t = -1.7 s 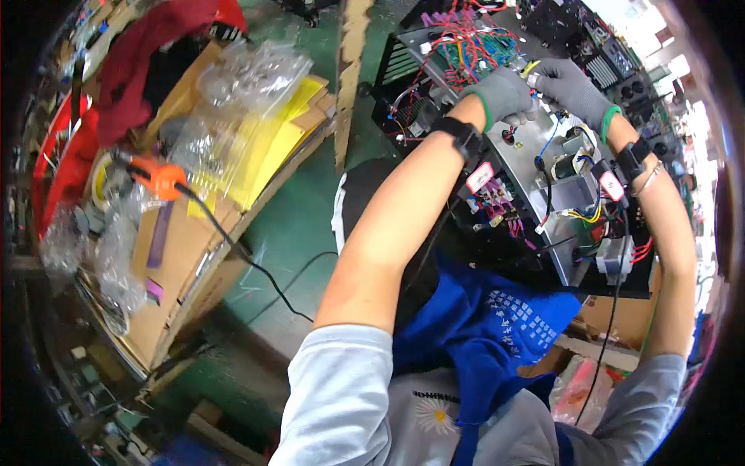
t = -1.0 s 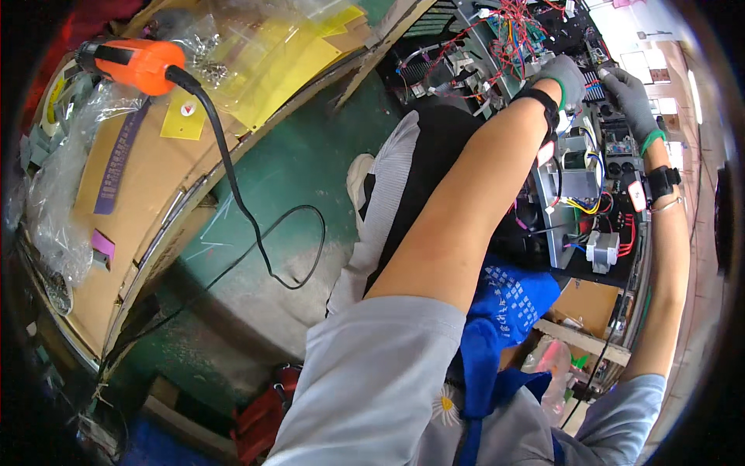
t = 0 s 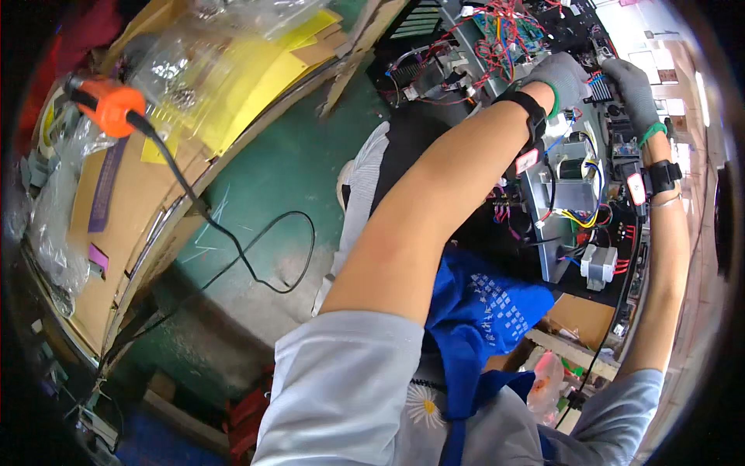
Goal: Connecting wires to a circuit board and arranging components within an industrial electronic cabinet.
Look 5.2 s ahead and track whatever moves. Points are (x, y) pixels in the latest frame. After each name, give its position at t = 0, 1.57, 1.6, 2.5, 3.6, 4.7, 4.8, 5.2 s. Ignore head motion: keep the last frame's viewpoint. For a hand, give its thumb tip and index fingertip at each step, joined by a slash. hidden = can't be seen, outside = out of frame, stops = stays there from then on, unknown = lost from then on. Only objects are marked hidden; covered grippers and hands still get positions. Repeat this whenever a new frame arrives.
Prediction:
twisted red, black and blue wire bundle: hidden (481, 109) (481, 109) (446, 105) (534, 88) (535, 108) (534, 107) (544, 113)
left hand: (585, 95)/(579, 80) (519, 171)/(512, 157) (518, 173)/(513, 162) (489, 157)/(488, 158) (534, 111)/(522, 107) (533, 124)/(528, 115) (526, 127)/(521, 115) (526, 138)/(524, 123)
right hand: (598, 56)/(600, 68) (602, 144)/(595, 137) (603, 145)/(596, 138) (492, 127)/(493, 116) (554, 76)/(547, 73) (544, 101)/(551, 105) (546, 97)/(549, 101) (551, 92)/(554, 106)

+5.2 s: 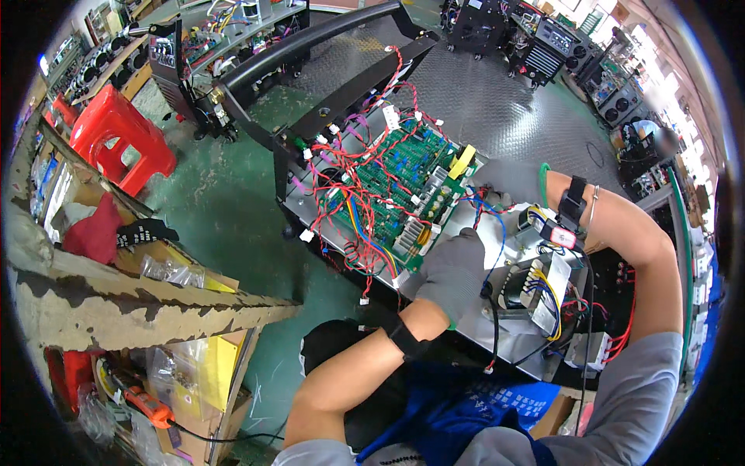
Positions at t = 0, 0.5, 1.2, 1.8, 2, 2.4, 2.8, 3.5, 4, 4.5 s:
open wheeled electronics cabinet: (480, 247) (480, 247) (480, 247) (473, 241) (472, 242) (466, 252) (463, 247) (470, 253) stops
twisted red, black and blue wire bundle: (478, 212) (474, 214) (473, 201) (459, 231) (456, 230) (449, 244) stops
left hand: (463, 265)/(458, 247) (461, 259)/(456, 244) (471, 235)/(458, 209) (319, 184)/(313, 187) (323, 203)/(333, 207) (327, 247)/(324, 244) (319, 254)/(325, 250) (411, 268)/(404, 249) (488, 290)/(487, 268) (488, 328)/(499, 301)
right hand: (476, 182)/(486, 197) (472, 179)/(483, 194) (476, 182)/(480, 187) (472, 169)/(481, 182) (466, 172)/(475, 181) (457, 178)/(466, 188) (504, 147)/(499, 150) (483, 210)/(454, 177) (560, 231)/(543, 210) (592, 223)/(572, 205)

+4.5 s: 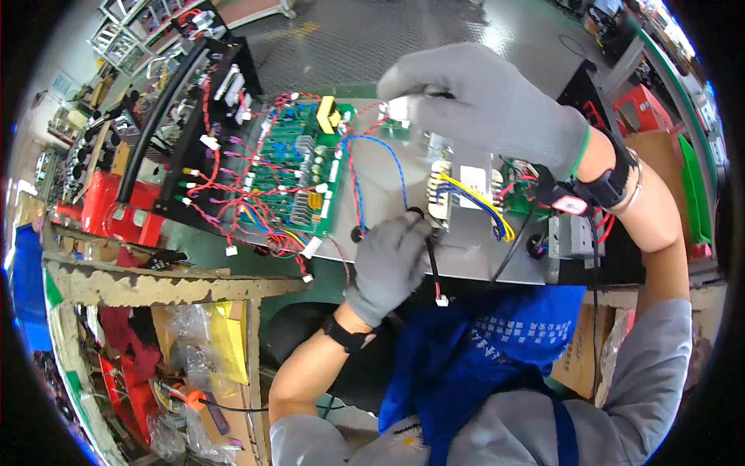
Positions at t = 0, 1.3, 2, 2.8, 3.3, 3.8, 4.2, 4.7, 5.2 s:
black sleeved cable with white connector: (432, 256) (414, 198) (390, 161) (392, 168) (404, 169) (414, 169) (406, 175) (409, 172) (392, 151)
left hand: (429, 254)/(424, 222) (374, 178)/(379, 170) (400, 196)/(355, 166) (387, 179)/(367, 167) (385, 180)/(366, 165) (386, 167)/(357, 150) (388, 176)/(362, 148) (397, 184)/(373, 158) (392, 155)/(390, 141)
right hand: (408, 107)/(396, 100) (393, 177)/(388, 174) (364, 137)/(376, 135) (363, 142)/(379, 139) (375, 142)/(394, 137) (384, 141)/(402, 138) (371, 139)/(389, 133) (382, 144)/(385, 134) (366, 119)/(385, 127)

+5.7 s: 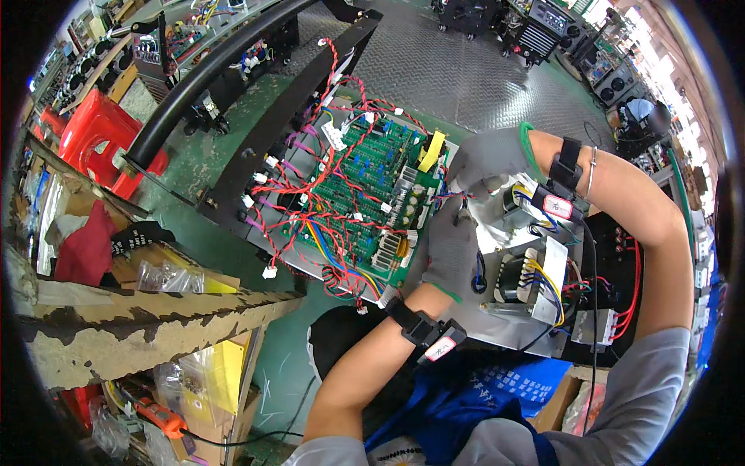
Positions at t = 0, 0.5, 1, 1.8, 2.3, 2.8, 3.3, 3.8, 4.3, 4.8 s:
black sleeved cable with white connector: (478, 256) (479, 256) (470, 212) (467, 222) (466, 217) (468, 219) (470, 221) (469, 222) (467, 221) (461, 221)
left hand: (466, 217)/(472, 200) (470, 199)/(476, 210) (472, 229)/(435, 183) (480, 247)/(456, 215) (471, 238)/(471, 230) (478, 240)/(474, 231) (481, 243)/(477, 231) (478, 241)/(473, 240) (476, 239)/(475, 234) (468, 232)/(468, 228)
right hand: (462, 190)/(476, 194) (461, 185)/(472, 200) (456, 174)/(463, 172) (441, 183)/(448, 186) (449, 184)/(452, 188) (447, 188)/(468, 193) (448, 192)/(474, 199) (447, 193)/(458, 202) (441, 189)/(456, 193) (431, 184)/(448, 196)

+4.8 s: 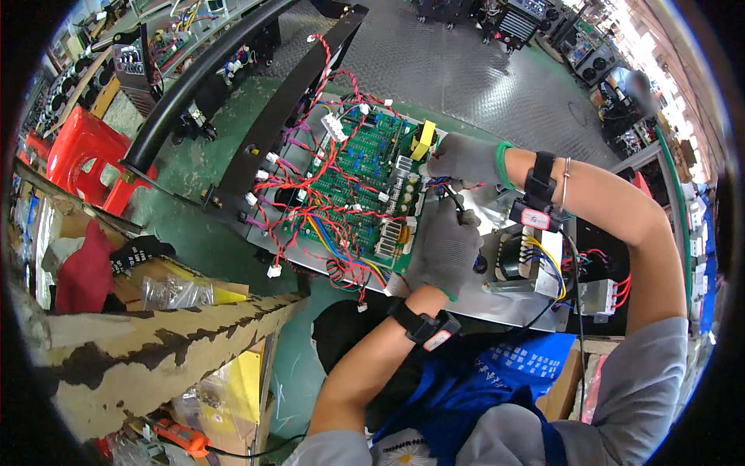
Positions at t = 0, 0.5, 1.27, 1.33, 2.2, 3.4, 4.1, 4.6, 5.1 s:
black sleeved cable with white connector: (456, 203) (477, 243) (463, 220) stops
left hand: (464, 213)/(464, 209) (474, 248)/(478, 233) (450, 282)/(436, 267) (455, 278)/(443, 263) (495, 306)/(479, 285) (445, 263)/(418, 248) (426, 269)/(418, 266) (417, 274)/(421, 275) (400, 297)/(402, 273)
right hand: (425, 168)/(443, 179) (519, 245)/(508, 208) (612, 309)/(617, 304) (611, 309)/(616, 303) (630, 255)/(635, 234) (631, 282)/(628, 257) (627, 300)/(630, 275) (630, 307)/(633, 280) (625, 308)/(630, 293)

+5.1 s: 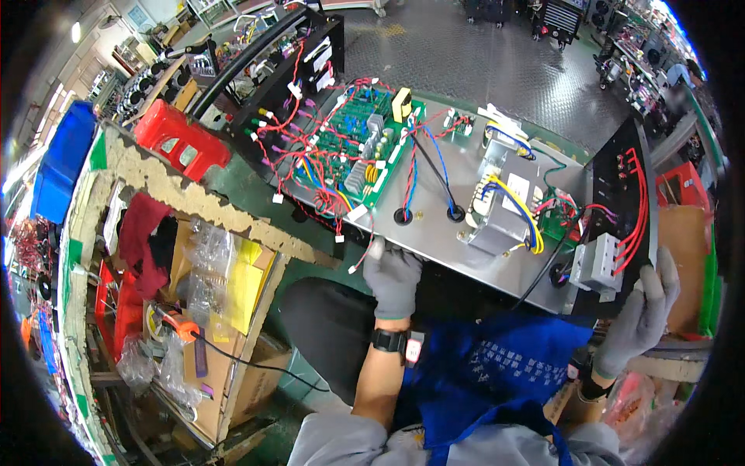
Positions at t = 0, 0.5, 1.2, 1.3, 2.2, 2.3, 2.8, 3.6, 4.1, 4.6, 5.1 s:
black sleeved cable with white connector: (432, 167) (432, 167) (432, 167) (432, 167) (426, 162) (428, 161) (420, 157) (415, 144) stops
white sleeved cable with connector: (503, 119) (503, 119) (503, 119) (503, 119) (503, 119) (503, 119) (503, 119) (503, 119) (506, 131) (508, 59) (442, 140)
left hand: (378, 239)/(389, 223) (392, 224)/(400, 212) (398, 222)/(407, 217) (420, 253)/(429, 253) (442, 175)/(448, 189) (444, 173)/(450, 189) (434, 168)/(442, 176) (456, 193)/(455, 174) (506, 246)/(485, 190) (506, 241)/(488, 185) (438, 148)/(454, 161)
right hand: (643, 288)/(645, 263) (629, 297)/(633, 301) (628, 284)/(633, 282) (632, 287)/(633, 283) (446, 150)/(455, 145) (464, 191)/(471, 182) (478, 229)/(479, 220) (471, 62)/(474, 62) (502, 128)/(501, 118) outside (455, 143)/(434, 136)

